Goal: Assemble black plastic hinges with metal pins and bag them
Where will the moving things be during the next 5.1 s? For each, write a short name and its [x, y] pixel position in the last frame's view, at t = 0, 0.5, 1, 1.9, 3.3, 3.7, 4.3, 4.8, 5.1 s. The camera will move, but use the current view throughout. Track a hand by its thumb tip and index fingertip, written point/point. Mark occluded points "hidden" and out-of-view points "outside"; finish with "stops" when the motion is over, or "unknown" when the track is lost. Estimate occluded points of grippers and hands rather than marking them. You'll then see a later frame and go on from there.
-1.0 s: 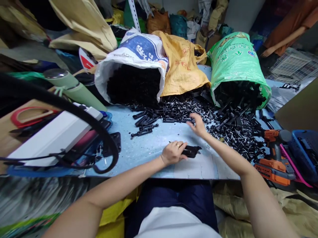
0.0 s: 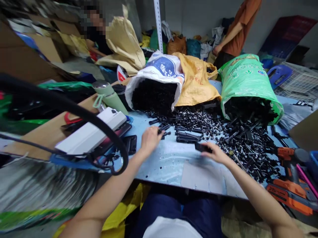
black plastic hinge channel: [203, 148] [201, 172] [203, 174] [202, 166] [191, 168] [189, 169] [187, 169] stops
black plastic ball-end arm: [160, 132] [189, 161] [192, 169] [190, 162] [183, 177] [180, 176] stops
black plastic forked lever: hidden hidden hidden hidden [234, 133] [206, 162] [203, 183] [204, 176] [205, 177]
left hand: [162, 132]/[160, 133] [188, 163]/[187, 164] [195, 168]/[198, 160] [191, 163]/[195, 156] [189, 167]/[196, 165] [195, 157]/[196, 152] [196, 179]/[196, 166] [196, 180]/[193, 168] [198, 182]/[195, 171]
right hand: [201, 152]/[198, 145] [197, 166]/[205, 155] [200, 164]/[196, 154] [195, 164]/[192, 153] [228, 135]/[226, 137] [208, 172]/[202, 169] [204, 188]/[208, 184] [201, 179]/[204, 175] [203, 180]/[207, 177]

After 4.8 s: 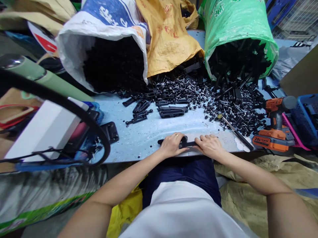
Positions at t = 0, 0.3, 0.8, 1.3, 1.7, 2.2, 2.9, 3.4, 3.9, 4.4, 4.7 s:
black plastic hinge channel: [176, 141] [178, 141] [193, 139] [190, 137] [189, 137] [189, 137] [191, 138] [190, 139] [191, 149] [182, 155] [176, 125]
black plastic ball-end arm: [171, 148] [171, 148] [171, 148] [182, 143] [182, 145] [182, 144] hidden hidden hidden hidden hidden
black plastic forked lever: [194, 143] [195, 144] [209, 145] [209, 145] [209, 145] [209, 145] [209, 145] [210, 142] [204, 155] [190, 162] [184, 124]
small metal pin: hidden hidden hidden [213, 107] [207, 124] [202, 133] [200, 135] hidden hidden hidden hidden
left hand: [189, 148]/[185, 138] [192, 149]/[187, 141] [206, 118]/[207, 118] [177, 129]/[173, 134] [177, 134]/[173, 137] [179, 134]/[178, 137] [198, 145]/[198, 135] [199, 146]/[196, 135] [194, 149]/[187, 149] [175, 168]/[187, 146] [184, 129]/[179, 121]
right hand: [193, 146]/[197, 142] [196, 146]/[200, 143] [213, 123]/[211, 121] [212, 109]/[211, 106] [208, 124]/[207, 122] [202, 134]/[203, 133] [202, 135]/[201, 136] [201, 144]/[198, 138] [207, 163]/[215, 153] [180, 135]/[175, 128] [194, 81]/[196, 80]

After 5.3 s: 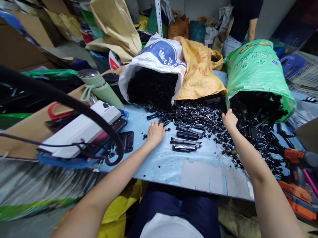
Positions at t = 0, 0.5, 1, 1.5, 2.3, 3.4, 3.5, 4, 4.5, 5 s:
black plastic hinge channel: [225, 112] [207, 172] [210, 174] [201, 172] [201, 176] stops
black plastic ball-end arm: [160, 126] [164, 129] [186, 165] [191, 165] [190, 163] [187, 175] stops
black smartphone: hidden hidden hidden hidden hidden [96, 116] [95, 116] [94, 117] [95, 118] [114, 128]
left hand: [164, 128]/[163, 126] [164, 131]/[162, 128] [186, 167]/[187, 164] [191, 166]/[194, 160] [189, 162]/[192, 155] [94, 126]/[82, 117] [96, 125]/[81, 117] [99, 126]/[82, 118] [98, 126]/[83, 118] [126, 138]/[125, 130]
right hand: [222, 114]/[225, 114] [216, 179]/[213, 176] [214, 179]/[215, 166] [199, 162]/[194, 152] [193, 167]/[190, 156] [216, 173]/[214, 167] [217, 173]/[215, 167] [220, 173]/[218, 175] [219, 172]/[217, 176] [218, 175]/[216, 180]

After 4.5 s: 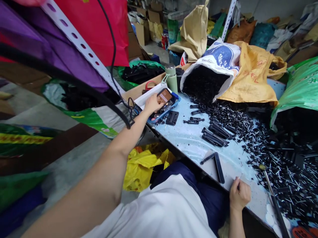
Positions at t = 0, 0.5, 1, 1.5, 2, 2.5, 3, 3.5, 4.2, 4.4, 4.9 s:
black plastic hinge channel: [219, 168] [219, 168] [219, 168] [219, 168] [216, 171] [212, 161] [210, 161] [210, 162] [212, 164] [219, 168] [219, 168]
black plastic forked lever: hidden hidden hidden hidden outside [282, 150] [222, 179] [221, 183] [227, 181] [232, 184] [233, 184]
black smartphone: [163, 97] [172, 107] [176, 107] hidden hidden hidden hidden hidden hidden hidden hidden
white flat box: [148, 96] [148, 96] [157, 101] [164, 108] [161, 106] stops
left hand: [164, 102]/[158, 95] [176, 116]/[177, 111] [175, 106]/[170, 94] [187, 134]/[196, 129] [216, 174]/[223, 177] [215, 166]/[218, 164] [217, 183]/[220, 167] [213, 189]/[220, 168] [224, 182]/[227, 170] [242, 157]/[244, 154] [238, 155]/[242, 155]
right hand: [237, 177]/[234, 180] [236, 179]/[231, 183] [234, 179]/[230, 183] [257, 171]/[255, 168] [313, 158]/outside [277, 156]/[280, 152] [222, 182]/[225, 181] [223, 185]/[225, 184] [228, 183]/[232, 182] [233, 183]/[234, 181] [245, 164]/[243, 163]

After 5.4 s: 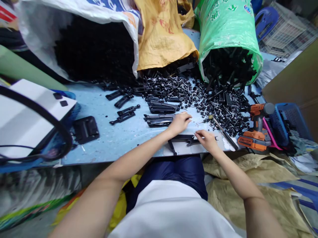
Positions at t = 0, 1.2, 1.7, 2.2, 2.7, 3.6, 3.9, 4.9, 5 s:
black plastic hinge channel: [183, 138] [187, 138] [182, 137] [181, 136] [177, 137] [185, 137] [181, 148] [159, 121] [161, 120]
black plastic ball-end arm: [172, 147] hidden hidden hidden [169, 141] hidden hidden hidden hidden
black plastic forked lever: [199, 141] [204, 142] [203, 141] [200, 145] [200, 145] [196, 143] [191, 153] [167, 116] [167, 116]
left hand: [189, 120]/[191, 120] [184, 140]/[186, 134] [192, 144]/[192, 136] [175, 144]/[173, 147] [175, 142]/[172, 146] [183, 146]/[184, 137] [186, 144]/[177, 145] [167, 123]/[169, 114] [159, 114]/[159, 105]
right hand: [196, 134]/[194, 134] [197, 136]/[193, 136] [195, 144]/[191, 136] [172, 141]/[164, 134] [172, 137]/[166, 130] [192, 146]/[198, 136] [195, 152]/[201, 150] [169, 70]/[173, 71] [164, 65]/[169, 67]

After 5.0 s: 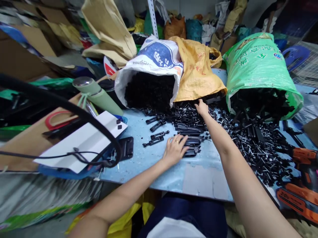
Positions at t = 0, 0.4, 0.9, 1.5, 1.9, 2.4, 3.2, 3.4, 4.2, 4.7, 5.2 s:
black plastic hinge channel: [185, 152] [180, 157] stops
black plastic forked lever: [191, 149] [181, 152] stops
black plastic hinge channel: [199, 102] [207, 129] [206, 168] [207, 166] [208, 166] [204, 173] [195, 171] [196, 171] [188, 168] [186, 170] [194, 172]
black plastic ball-end arm: [157, 126] [153, 125] [185, 158] [195, 168] [196, 169] [196, 171] [187, 183] [188, 184] hidden hidden [186, 182]
black plastic forked lever: hidden hidden hidden hidden hidden hidden [244, 125] [246, 134] [209, 186] [207, 180] [218, 180]
left hand: [184, 144]/[185, 135] [154, 125]/[154, 124] [187, 164]/[190, 159] [196, 172]/[199, 162] [197, 173]/[201, 165] [198, 172]/[203, 160] [193, 174]/[198, 168] [197, 178]/[201, 167] [198, 173]/[202, 167] [204, 185]/[200, 172] [209, 139]/[209, 142]
right hand: [194, 100]/[197, 101] [215, 132]/[212, 132] [204, 173]/[201, 162] [205, 176]/[198, 159] [206, 175]/[201, 157] [201, 178]/[202, 159] [235, 121]/[237, 120] [242, 136]/[241, 135] [212, 192]/[215, 186] [208, 184]/[210, 177] [227, 158]/[224, 155]

